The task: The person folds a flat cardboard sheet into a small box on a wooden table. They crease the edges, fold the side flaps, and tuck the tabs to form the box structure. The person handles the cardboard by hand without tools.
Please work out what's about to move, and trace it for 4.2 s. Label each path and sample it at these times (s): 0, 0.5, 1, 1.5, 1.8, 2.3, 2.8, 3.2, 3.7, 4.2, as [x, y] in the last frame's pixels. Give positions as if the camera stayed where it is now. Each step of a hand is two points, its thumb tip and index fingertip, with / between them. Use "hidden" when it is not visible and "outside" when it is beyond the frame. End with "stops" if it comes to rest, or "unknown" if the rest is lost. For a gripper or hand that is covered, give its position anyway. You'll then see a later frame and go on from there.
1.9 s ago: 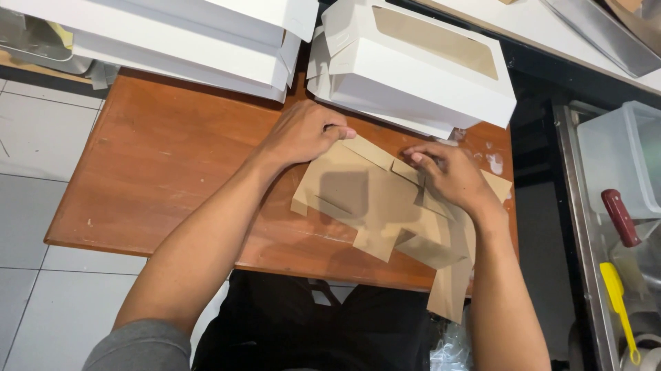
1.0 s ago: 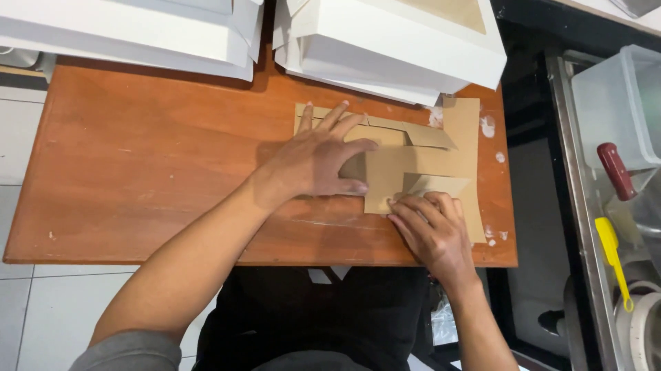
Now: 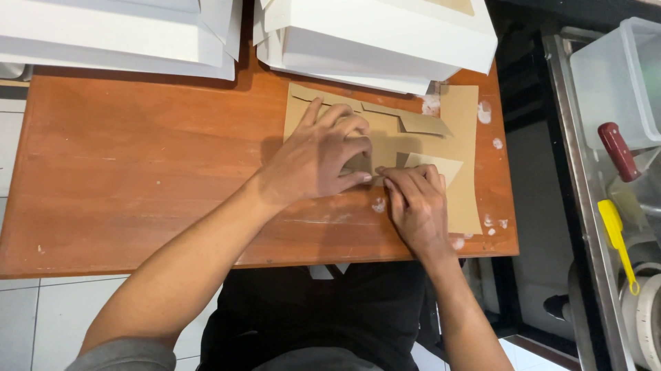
brown cardboard box blank: [390, 149] [380, 141] stops
left hand: [360, 181]/[363, 156] [362, 181]/[356, 176] [356, 173]/[365, 170] [347, 188]/[348, 191] [349, 195]/[352, 189] [347, 198]/[350, 189] [347, 202]/[353, 190] [345, 210]/[358, 191] [361, 195]/[367, 181] [281, 98]/[270, 117]
right hand: [385, 178]/[379, 175] [397, 184]/[398, 177] [383, 198]/[384, 173] [380, 200]/[378, 178] [373, 204]/[372, 188] [387, 204]/[385, 180] [385, 205]/[384, 181] [380, 207]/[378, 179] [377, 205]/[373, 182] [379, 203]/[375, 177]

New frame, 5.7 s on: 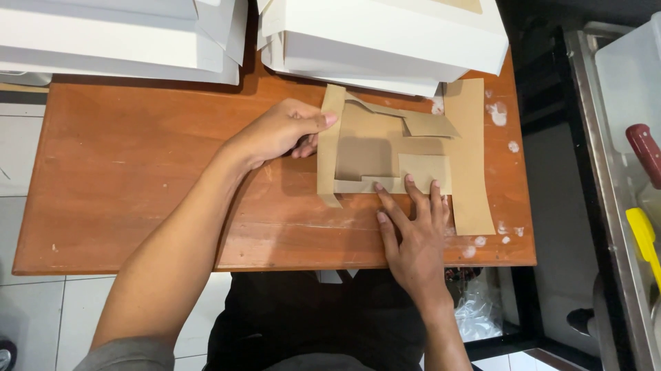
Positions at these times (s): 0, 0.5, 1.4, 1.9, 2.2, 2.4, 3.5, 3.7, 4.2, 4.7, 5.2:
brown cardboard box blank: [398, 153] [396, 152] [401, 153] [398, 180] [395, 208] [381, 223] [347, 210] [345, 209] [351, 211] [349, 222] [347, 226]
left hand: [332, 117]/[319, 144] [328, 100]/[330, 136] [322, 183]/[317, 190] [327, 131]/[329, 138] [312, 158]/[337, 129] [308, 150]/[339, 138] [327, 151]/[329, 143] [328, 151]/[326, 142] [329, 150]/[336, 141] [322, 138]/[355, 137] [342, 156]/[355, 152]
right hand: [381, 214]/[375, 188] [379, 213]/[375, 187] [382, 212]/[381, 184] [359, 253]/[360, 207] [440, 168]/[430, 154] [415, 164]/[399, 143] [410, 173]/[419, 155] [412, 171]/[415, 154] [404, 172]/[413, 163] [406, 169]/[408, 174] [424, 174]/[408, 161]

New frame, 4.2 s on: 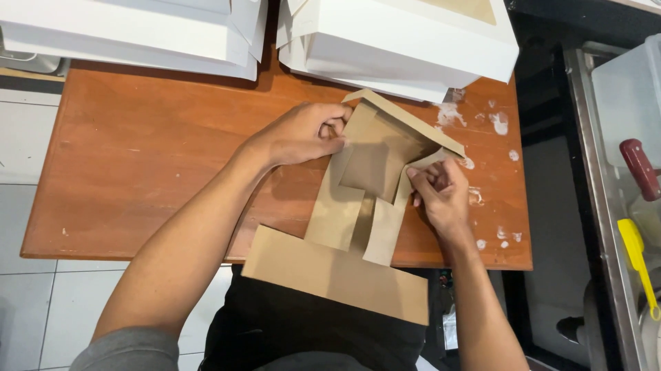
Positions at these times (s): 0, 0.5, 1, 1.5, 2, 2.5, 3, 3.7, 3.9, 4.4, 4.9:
brown cardboard box blank: [359, 206] [358, 215] [358, 219] [340, 209] [342, 217] [359, 210] [341, 222] [352, 209] [350, 214] [334, 232] [335, 231]
left hand: [344, 145]/[350, 137] [338, 133]/[370, 133] [357, 150]/[370, 147] [338, 137]/[349, 139] [348, 139]/[352, 141] [338, 131]/[348, 134] [350, 142]/[356, 147] [324, 122]/[330, 131] [326, 125]/[330, 135] [349, 155]/[345, 158] [355, 157]/[351, 160]
right hand: [412, 172]/[421, 163] [415, 167]/[417, 172] [433, 173]/[419, 159] [379, 139]/[370, 141] [367, 138]/[357, 144] [382, 135]/[375, 147] [365, 145]/[363, 158] [393, 130]/[401, 153] [385, 135]/[401, 159] [367, 153]/[384, 171] [361, 152]/[370, 167]

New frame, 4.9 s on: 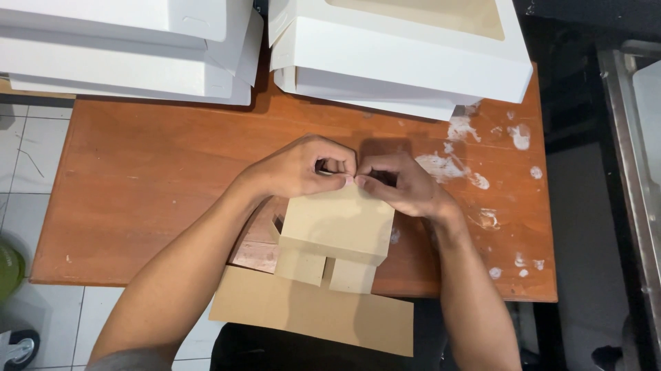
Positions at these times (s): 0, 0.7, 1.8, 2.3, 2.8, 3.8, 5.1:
brown cardboard box blank: [328, 260] [336, 231] [350, 215] [353, 220] [363, 218] [358, 206] [331, 239]
left hand: [350, 182]/[347, 185] [325, 145]/[312, 161] [321, 122]/[305, 147] [322, 135]/[312, 157] [322, 133]/[316, 158] [309, 141]/[316, 142] [335, 156]/[344, 157]
right hand: [356, 177]/[367, 192] [399, 158]/[403, 177] [410, 166]/[389, 134] [410, 180]/[390, 148] [409, 177]/[397, 147] [401, 145]/[393, 147] [379, 172]/[371, 173]

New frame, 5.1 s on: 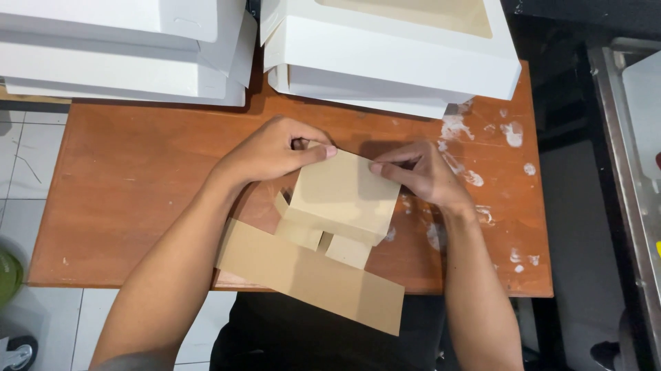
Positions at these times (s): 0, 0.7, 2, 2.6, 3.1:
brown cardboard box blank: [327, 233] [341, 221] [352, 196] [376, 195] [375, 192]
left hand: [330, 150]/[339, 152] [316, 139]/[324, 147] [313, 119]/[319, 112] [334, 166]/[344, 156] [343, 158]/[351, 149]
right hand: [374, 166]/[366, 167] [390, 149]/[374, 143] [407, 162]/[401, 143] [420, 175]/[424, 175] [416, 176]/[422, 169]

